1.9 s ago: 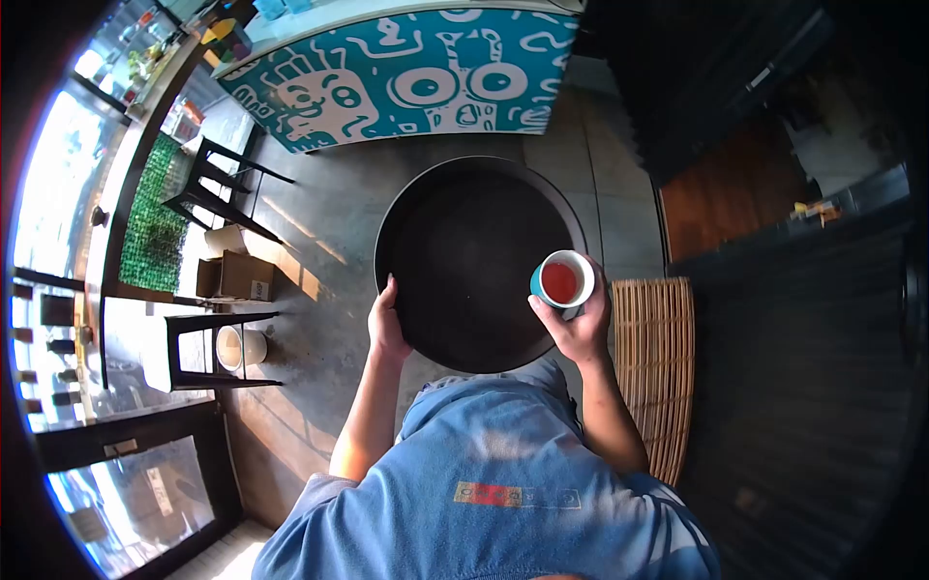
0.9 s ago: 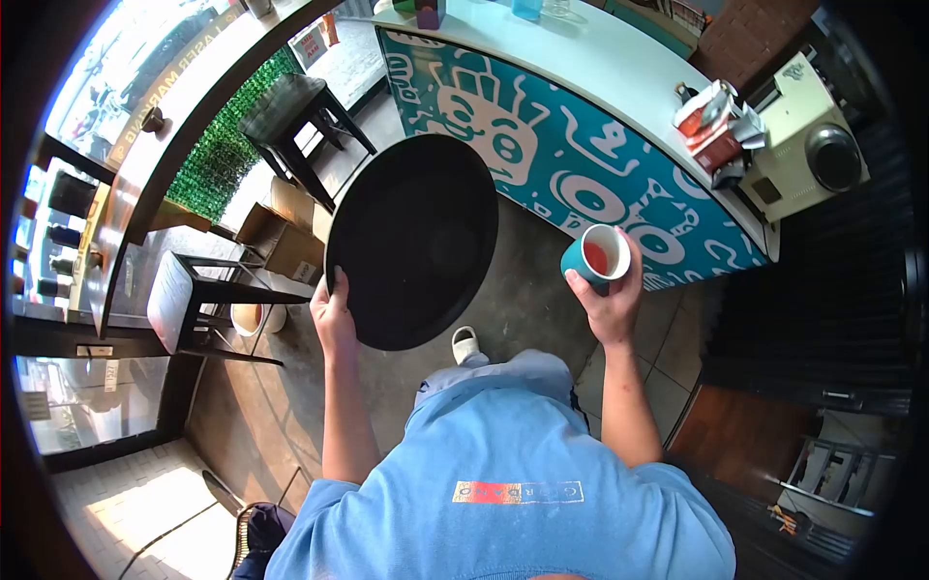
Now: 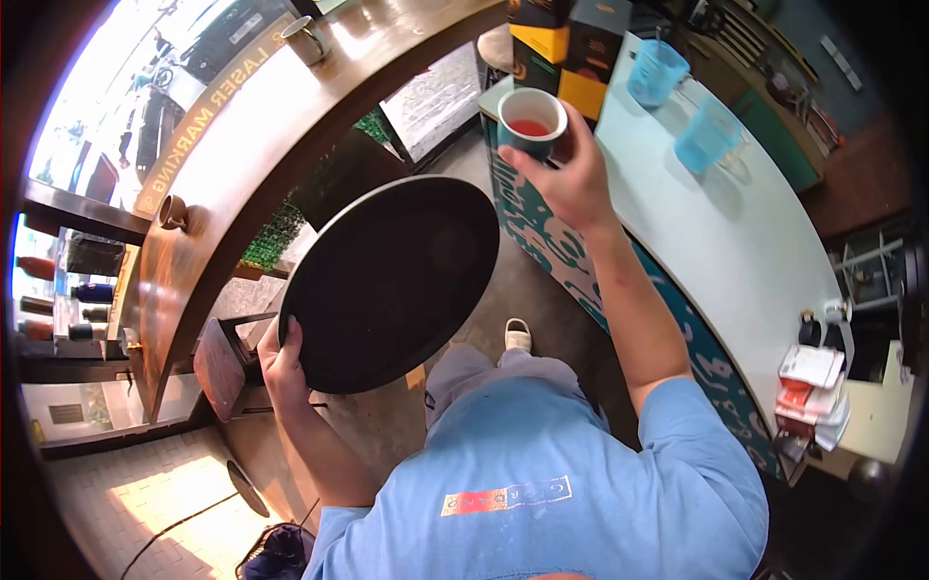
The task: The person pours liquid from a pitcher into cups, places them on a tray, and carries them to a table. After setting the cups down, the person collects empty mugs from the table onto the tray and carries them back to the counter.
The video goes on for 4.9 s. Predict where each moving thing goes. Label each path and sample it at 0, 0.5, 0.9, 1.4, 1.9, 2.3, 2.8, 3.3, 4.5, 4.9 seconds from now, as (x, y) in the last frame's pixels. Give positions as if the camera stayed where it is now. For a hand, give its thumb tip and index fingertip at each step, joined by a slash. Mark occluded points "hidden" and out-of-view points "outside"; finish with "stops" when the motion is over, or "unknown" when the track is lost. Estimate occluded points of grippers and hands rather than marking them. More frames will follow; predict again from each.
round black tray: (389, 284) (351, 184) (344, 151) (347, 149) (339, 160) (335, 214) (326, 394) (349, 538) (247, 435) (249, 435)
teal cup with red tea: (531, 125) outside outside stops
left hand: (291, 316)/(304, 304) (269, 208)/(280, 201) (276, 175)/(287, 162) (283, 173)/(293, 160) (283, 186)/(291, 176) (282, 263)/(286, 254) (367, 508)/(356, 496) outside (260, 499)/(266, 488) (260, 495)/(267, 485)
right hand: (508, 148)/(538, 106) outside outside outside outside (343, 52)/(349, 51) (304, 245)/(303, 263) (281, 452)/(292, 458) (171, 222)/(182, 214) (174, 214)/(182, 220)

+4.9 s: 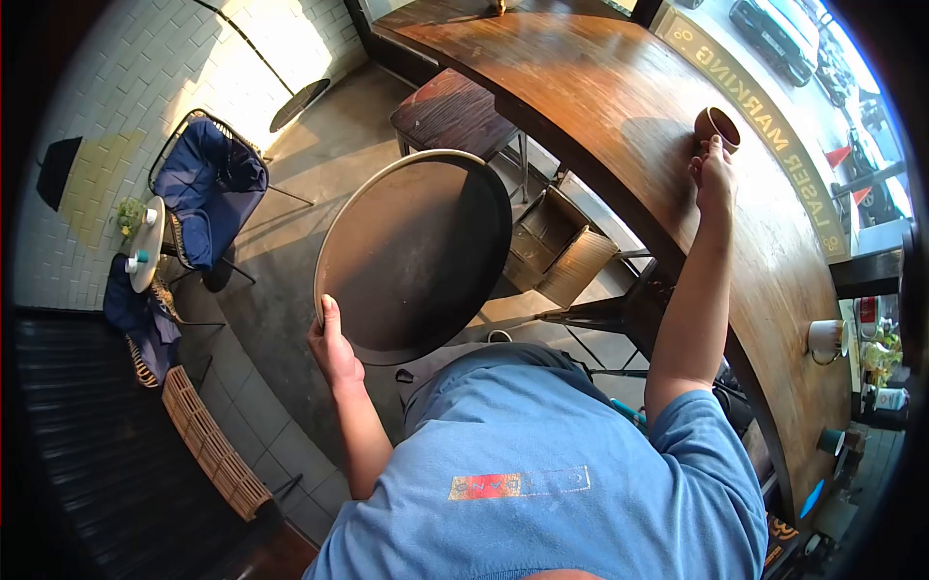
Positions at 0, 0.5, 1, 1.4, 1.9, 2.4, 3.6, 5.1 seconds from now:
round black tray: (414, 257) (312, 254) (246, 252) (265, 243) (292, 262) (283, 262) (435, 131) (683, 161)
round brown cup: (716, 132) (628, 100) (394, 174) (404, 188) (439, 178) (449, 178) (700, 264) (716, 134)
left hand: (324, 292)/(340, 288) (255, 287)/(270, 283) (202, 280)/(216, 285) (211, 279)/(220, 281) (234, 289)/(241, 294) (226, 289)/(239, 293) (318, 141)/(345, 138) (605, 115)/(573, 105)
right hand: (714, 133)/(701, 139) (634, 125)/(622, 133) (389, 200)/(388, 211) (401, 202)/(399, 210) (450, 180)/(440, 184) (454, 184)/(449, 185) (705, 321)/(684, 314) (727, 158)/(714, 161)

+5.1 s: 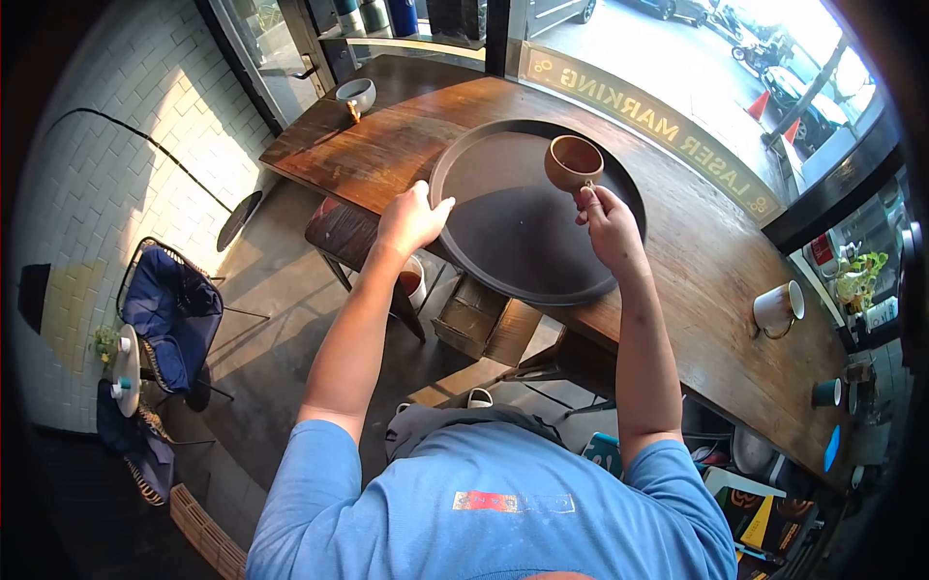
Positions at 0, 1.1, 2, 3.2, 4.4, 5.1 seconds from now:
round white cup with brown handle: (356, 97) (356, 97) (290, 120) (370, 276) (272, 304) (478, 154)
left hand: (451, 197)/(424, 196) (241, 274)/(245, 278) (227, 299)/(235, 302) (261, 409)/(267, 411) (243, 298)/(260, 283) (457, 122)/(472, 152)
right hand: (584, 187)/(576, 195) (349, 113)/(370, 121) (301, 123)/(302, 143) (385, 276)/(372, 285) (293, 326)/(296, 338) (493, 170)/(494, 190)

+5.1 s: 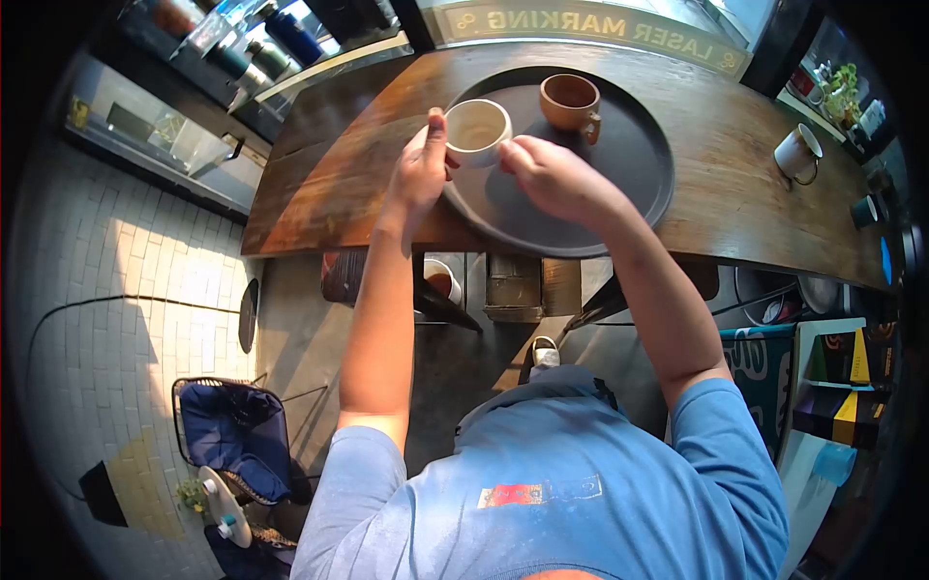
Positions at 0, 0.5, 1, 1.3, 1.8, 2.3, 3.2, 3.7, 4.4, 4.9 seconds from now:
tall white and gold mug: (797, 152) (797, 152) (797, 152) (797, 152) (797, 152) (795, 148) (682, 372) (475, 487) (370, 407) (381, 333)
left hand: (440, 110)/(464, 133) (458, 113)/(469, 132) (412, 282)/(441, 263) (450, 331)/(478, 315) (609, 293)/(609, 280) (722, 284)/(708, 267) (652, 413)/(619, 356) (452, 491)/(458, 469) (342, 440)/(350, 429) (328, 437)/(321, 429)
right hand: (503, 142)/(509, 161) (501, 142)/(515, 154) (566, 233)/(562, 221) (616, 295)/(609, 286) (793, 206)/(795, 202) (781, 157)/(786, 157) (682, 379)/(692, 366) (510, 484)/(521, 467) (389, 416)/(403, 407) (386, 323)/(397, 332)

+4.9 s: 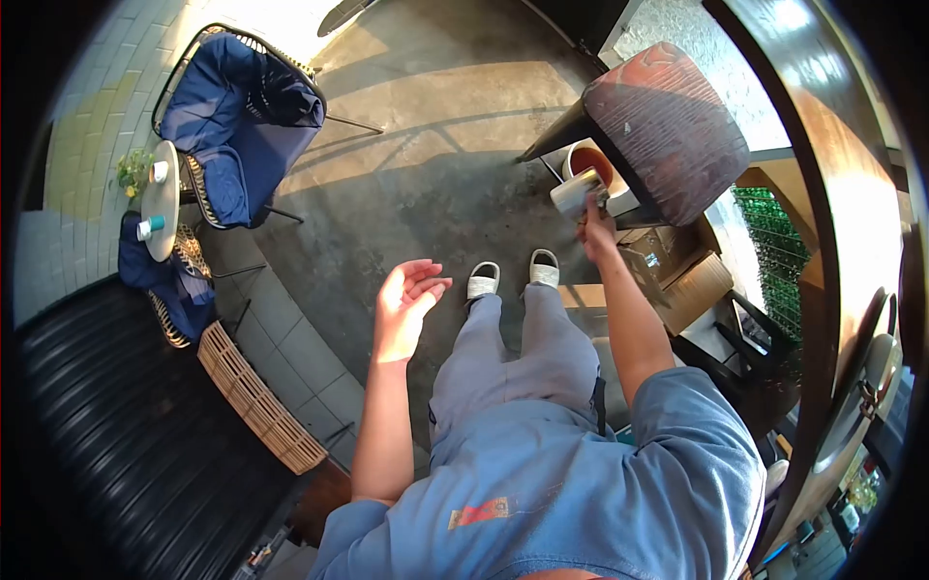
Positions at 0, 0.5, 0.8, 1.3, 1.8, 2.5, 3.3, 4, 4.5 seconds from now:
tall white and gold mug: (578, 193) (582, 168) (574, 190) (598, 327) (718, 499) (746, 502) (811, 489) (864, 448) (862, 434)
left hand: (438, 286)/(431, 260) (407, 286)/(404, 260) (399, 279)/(397, 251) (471, 260)/(490, 236) (649, 427)/(675, 404) (720, 492)/(734, 467) (771, 457)/(789, 430) (784, 437)/(799, 413) (780, 444)/(793, 420)
right hand: (590, 188)/(587, 206) (609, 177)/(593, 185) (586, 190)/(573, 202) (568, 351)/(591, 352) (657, 495)/(677, 507) (709, 516)/(720, 520) (770, 500)/(783, 503) (860, 469)/(852, 455) (861, 451)/(854, 436)

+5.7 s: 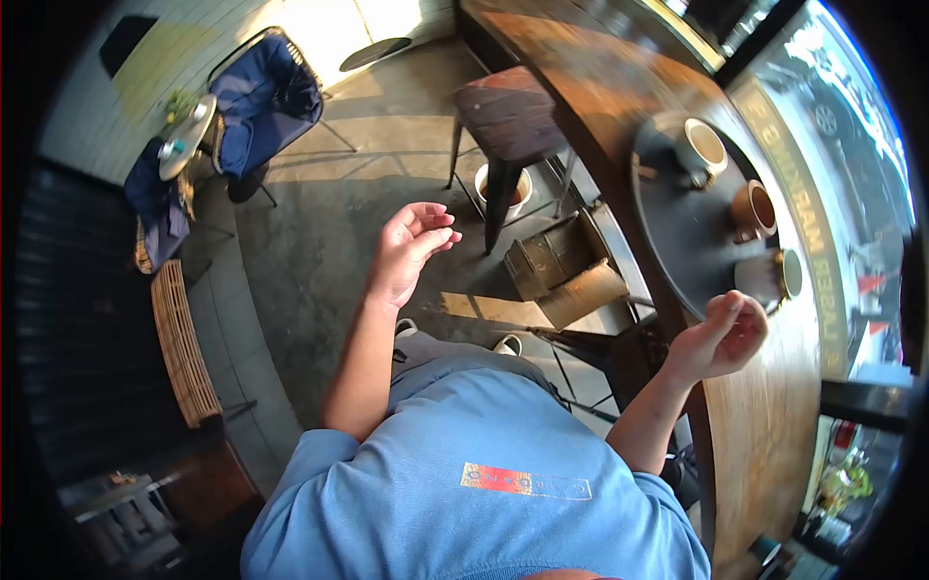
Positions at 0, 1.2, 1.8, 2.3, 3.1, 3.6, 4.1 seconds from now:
white mug with dark drink: (165, 151) (165, 151) (165, 151) (165, 151) (165, 151) (164, 152) (144, 152)
white mug with amber tea: (200, 112) (200, 112) (200, 112) (200, 112) (200, 112) (194, 111) (171, 111)
left hand: (442, 225)/(443, 207) (154, 237)/(160, 239) (135, 222)/(141, 221) (127, 193)/(129, 195) (163, 155)/(167, 162) (166, 153)/(171, 152) (140, 159)/(145, 160)
right hand: (735, 291)/(736, 298) (197, 135)/(201, 135) (167, 138)/(171, 137) (165, 131)/(168, 130) (202, 116)/(203, 122) (196, 115)/(196, 120) (172, 113)/(175, 118)

